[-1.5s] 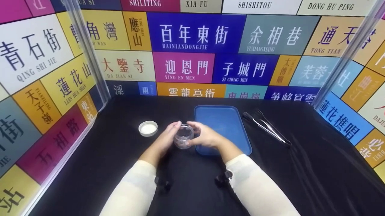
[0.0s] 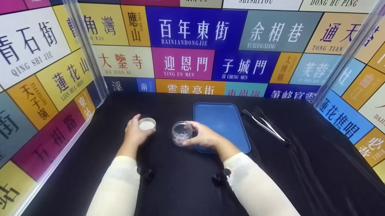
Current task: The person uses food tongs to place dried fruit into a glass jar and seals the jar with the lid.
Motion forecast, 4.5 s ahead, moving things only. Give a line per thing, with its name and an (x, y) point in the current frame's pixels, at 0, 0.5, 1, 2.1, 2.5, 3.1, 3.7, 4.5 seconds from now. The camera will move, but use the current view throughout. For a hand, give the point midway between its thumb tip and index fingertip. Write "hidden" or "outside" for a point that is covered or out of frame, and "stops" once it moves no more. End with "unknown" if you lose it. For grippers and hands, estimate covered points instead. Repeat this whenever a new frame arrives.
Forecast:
clear glass jar: (182, 133) (182, 133) (182, 135) (187, 126) (186, 125) (185, 129) stops
white jar lid: (147, 125) (148, 124) (151, 122) (164, 122) (169, 122) (176, 126) (177, 127) (177, 130)
left hand: (151, 119) (151, 119) (155, 117) (170, 118) (176, 117) (182, 119) (182, 120) (185, 126)
right hand: (187, 131) (187, 131) (187, 133) (191, 123) (189, 123) (186, 127) stops

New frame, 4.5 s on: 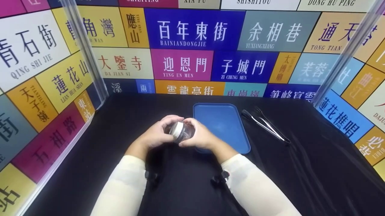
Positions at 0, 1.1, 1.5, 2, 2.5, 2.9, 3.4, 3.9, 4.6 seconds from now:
white jar lid: (176, 131) (177, 131) (178, 130) (177, 130) (178, 131) (178, 129) (179, 122) (180, 123) (180, 127)

